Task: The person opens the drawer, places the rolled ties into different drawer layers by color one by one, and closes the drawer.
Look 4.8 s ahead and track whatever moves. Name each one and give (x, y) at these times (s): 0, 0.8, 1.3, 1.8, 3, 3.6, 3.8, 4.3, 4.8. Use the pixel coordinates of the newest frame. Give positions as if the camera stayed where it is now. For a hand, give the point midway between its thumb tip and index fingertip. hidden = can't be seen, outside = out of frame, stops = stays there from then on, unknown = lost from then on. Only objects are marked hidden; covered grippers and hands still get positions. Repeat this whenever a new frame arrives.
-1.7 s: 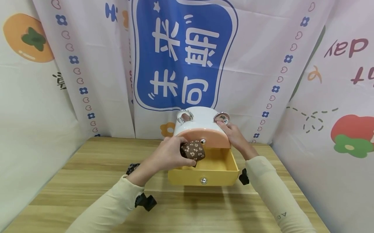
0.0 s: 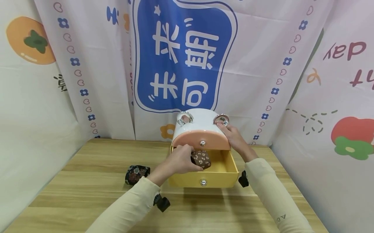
left hand: (194, 165) (198, 164) (196, 167) (196, 165) (188, 162) (189, 182) (191, 186) (196, 190) (197, 189)

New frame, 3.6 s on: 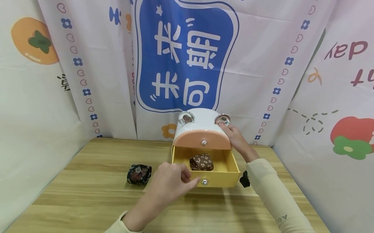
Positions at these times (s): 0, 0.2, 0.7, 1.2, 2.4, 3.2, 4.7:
yellow drawer: (205, 173) (205, 173) (205, 173) (205, 172) (204, 167) (203, 161) (203, 156)
left hand: (190, 181) (192, 186) (197, 190) (198, 188) (194, 181) (193, 170) (192, 162)

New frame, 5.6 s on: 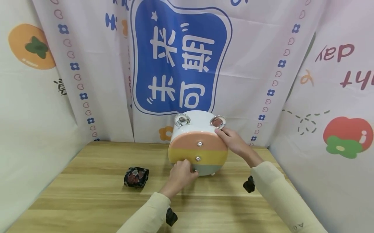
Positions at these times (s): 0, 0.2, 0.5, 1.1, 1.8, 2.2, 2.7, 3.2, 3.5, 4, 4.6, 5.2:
green drawer: (200, 170) (200, 170) (200, 170) (199, 170) (199, 170) (199, 170) (198, 171) (197, 172) (197, 174) (197, 176) stops
left hand: (188, 174) (188, 174) (188, 174) (189, 175) (189, 176) (190, 176) (189, 177) (189, 181) (189, 183) (190, 190) (190, 193) (191, 197)

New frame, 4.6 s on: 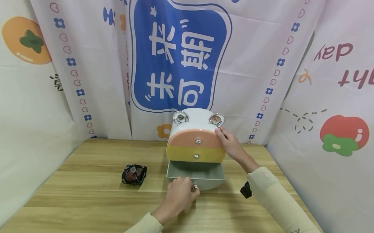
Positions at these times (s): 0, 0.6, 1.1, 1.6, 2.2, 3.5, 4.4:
left hand: (188, 191) (190, 195) (181, 199) (159, 189) (139, 167) (131, 175) (132, 170)

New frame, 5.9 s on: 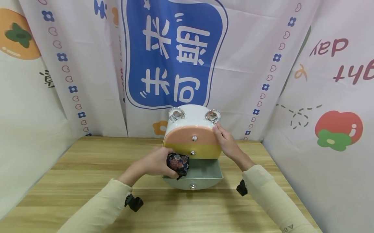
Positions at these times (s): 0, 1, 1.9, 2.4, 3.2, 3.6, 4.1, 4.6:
black floral rolled tie: (178, 164) (189, 167) (191, 170) (189, 167) stops
left hand: (173, 168) (185, 169) (187, 170) (178, 171) (182, 192) (186, 194) (188, 193) (188, 188)

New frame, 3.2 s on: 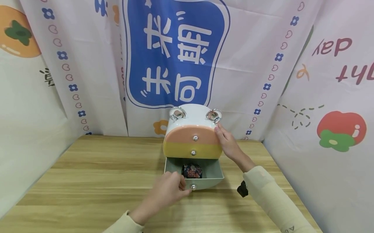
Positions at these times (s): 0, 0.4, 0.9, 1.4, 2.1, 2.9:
green drawer: (193, 177) (193, 177) (193, 177) (194, 174) (193, 170) (193, 166)
left hand: (183, 192) (186, 194) (189, 192) (188, 188) (187, 180) (187, 175)

